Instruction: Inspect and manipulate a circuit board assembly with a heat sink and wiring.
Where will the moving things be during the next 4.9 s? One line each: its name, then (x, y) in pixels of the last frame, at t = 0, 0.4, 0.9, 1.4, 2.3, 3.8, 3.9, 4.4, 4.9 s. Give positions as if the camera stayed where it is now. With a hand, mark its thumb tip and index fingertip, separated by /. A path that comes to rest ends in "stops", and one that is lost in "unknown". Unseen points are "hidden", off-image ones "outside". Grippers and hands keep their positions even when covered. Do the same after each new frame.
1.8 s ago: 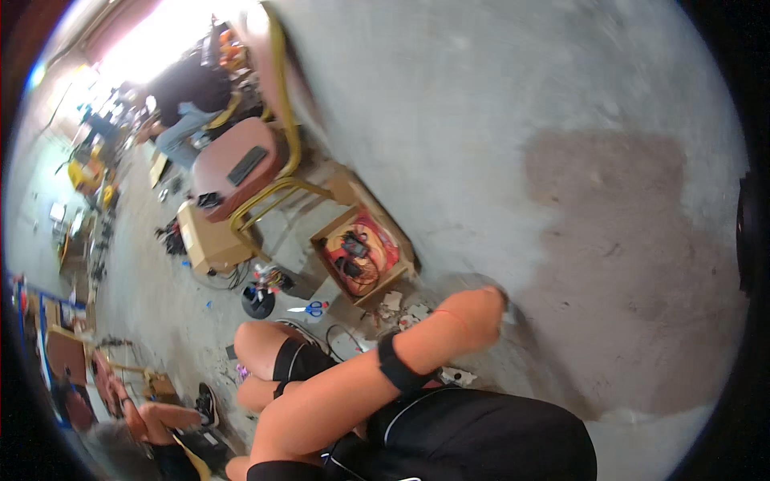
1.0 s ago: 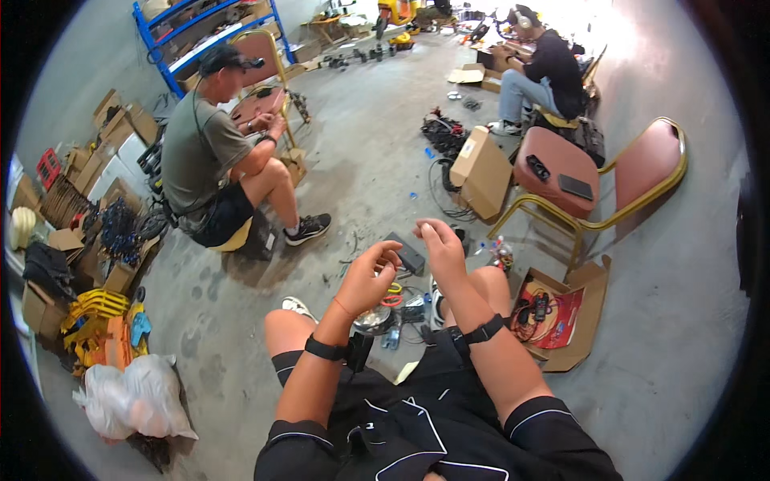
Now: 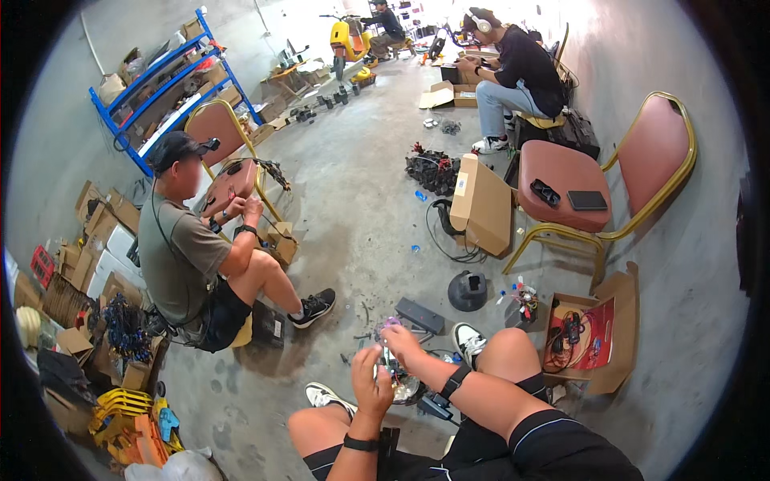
left hand: (388, 368)/(386, 351) (347, 355)/(346, 345) (388, 357)/(399, 354) (411, 340)/(400, 316) (368, 318)/(362, 313) (417, 366)/(414, 356) stops
right hand: (380, 333)/(379, 335) (354, 351)/(344, 359) (355, 355)/(360, 348) (419, 318)/(415, 320) (401, 309)/(397, 298) (404, 385)/(410, 382) (403, 386)/(407, 380) (410, 352)/(424, 352) (408, 353)/(422, 353)

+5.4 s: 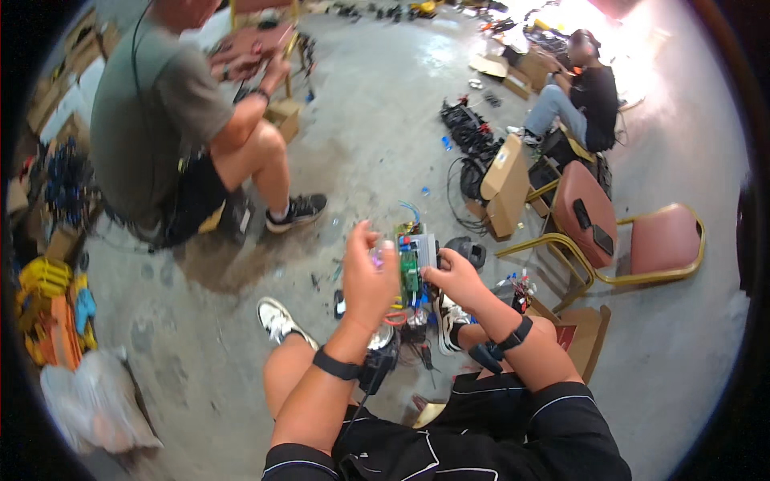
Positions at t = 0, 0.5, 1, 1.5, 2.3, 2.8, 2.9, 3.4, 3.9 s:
green circuit board with heat sink and wires: (415, 263) (401, 265) (406, 264) (398, 260) (401, 263) (391, 266) (394, 263) (396, 255) (409, 263)
left hand: (389, 246)/(373, 227) (376, 227)/(399, 238) (377, 225)/(393, 230) (364, 222)/(380, 224) (370, 232)/(375, 226) (363, 230)/(364, 223) (365, 231)/(361, 222) (376, 235)/(346, 213) (400, 248)/(363, 212)
right hand: (422, 272)/(429, 257) (403, 271)/(402, 253) (415, 285)/(421, 235) (413, 285)/(418, 249) (412, 268)/(415, 241) (412, 269)/(415, 246) (412, 271)/(415, 250) (408, 271)/(413, 247) (404, 287)/(403, 271)

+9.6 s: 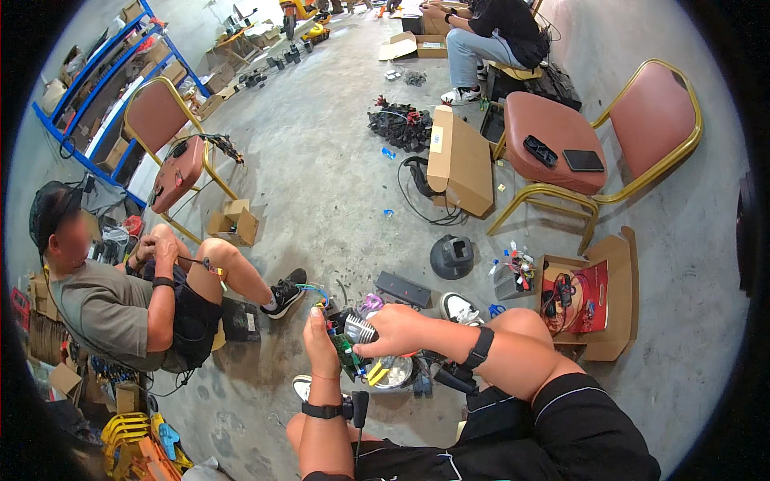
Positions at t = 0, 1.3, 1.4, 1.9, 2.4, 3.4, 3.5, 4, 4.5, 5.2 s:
green circuit board with heat sink and wires: (348, 338) (344, 338) (343, 338) (338, 341) (328, 337) (322, 343) (324, 344) (344, 344) (353, 343) (337, 339)
left hand: (311, 308)/(328, 300) (307, 352)/(313, 301) (307, 352)/(312, 301) (304, 348)/(307, 299) (291, 348)/(292, 303) (291, 339)/(291, 309) (293, 340)/(292, 310) (314, 331)/(315, 309) (330, 328)/(326, 307) (295, 317)/(310, 300)
right hand: (359, 353)/(376, 338) (366, 359)/(380, 343) (366, 359)/(381, 344) (362, 364)/(372, 343) (349, 361)/(361, 339) (333, 355)/(349, 341) (335, 357)/(352, 343) (351, 355)/(378, 343) (358, 352)/(378, 350) (376, 333)/(360, 327)

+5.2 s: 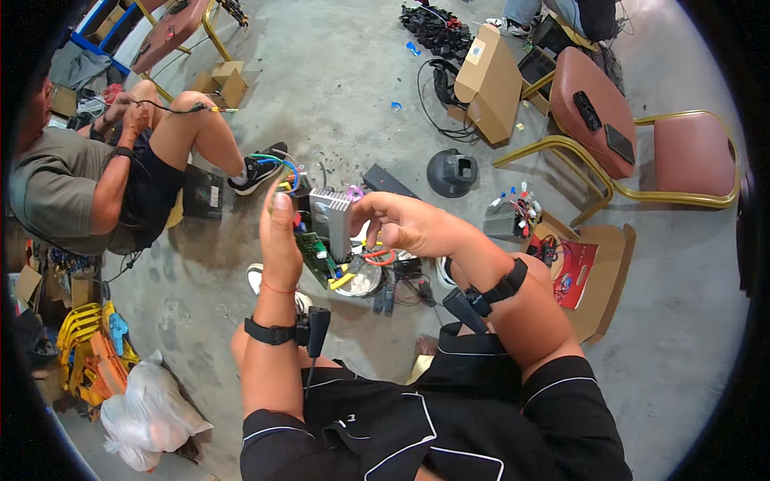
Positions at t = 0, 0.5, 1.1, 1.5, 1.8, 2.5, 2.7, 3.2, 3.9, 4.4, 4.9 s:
green circuit board with heat sink and wires: (321, 232) (314, 230) (317, 245) (320, 246) (323, 253) (323, 251) (323, 248) (315, 230) (319, 227) (323, 217) (319, 214)
left hand: (272, 193)/(294, 174) (265, 198)/(290, 170) (271, 220)/(318, 182) (275, 217)/(318, 184) (283, 220)/(316, 183) (284, 211)/(310, 185) (281, 212)/(311, 184) (269, 212)/(286, 175) (284, 218)/(293, 173) (285, 209)/(289, 168) (267, 201)/(281, 166)
right hand: (384, 236)/(351, 221) (386, 190)/(364, 190) (355, 270)/(335, 208) (354, 276)/(323, 220) (358, 285)/(334, 237) (351, 298)/(328, 256) (348, 296)/(325, 249) (332, 265)/(343, 222) (339, 253)/(347, 221) (348, 238)/(356, 207) (348, 239)/(355, 211)

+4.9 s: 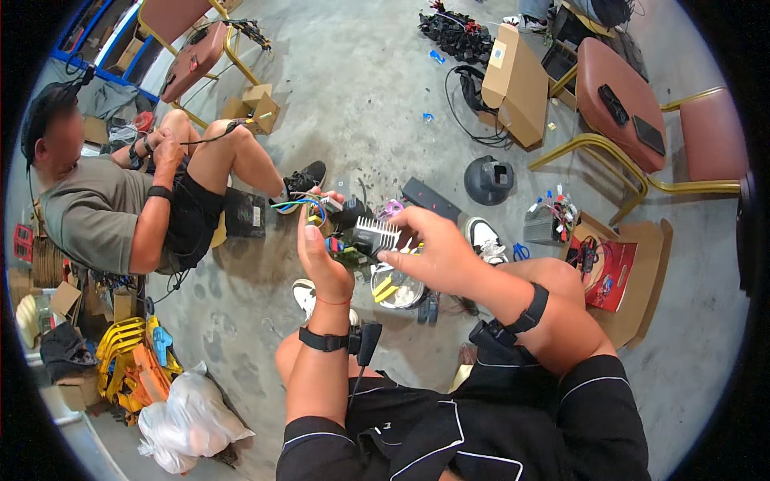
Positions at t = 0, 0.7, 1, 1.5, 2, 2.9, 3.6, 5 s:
green circuit board with heat sink and wires: (357, 236) (360, 243) (355, 245) (345, 254) (347, 251) (343, 255) (352, 251) (348, 243)
left hand: (307, 227)/(317, 191) (334, 238)/(332, 189) (299, 253)/(319, 196) (289, 265)/(310, 200) (293, 266)/(311, 201) (298, 266)/(302, 205) (303, 250)/(322, 200) (311, 237)/(324, 198)
right hand: (386, 259)/(391, 231) (373, 275)/(384, 245) (368, 275)/(381, 247) (364, 286)/(372, 253) (363, 283)/(373, 249) (364, 290)/(367, 253) (376, 285)/(380, 249) (368, 274)/(390, 253)

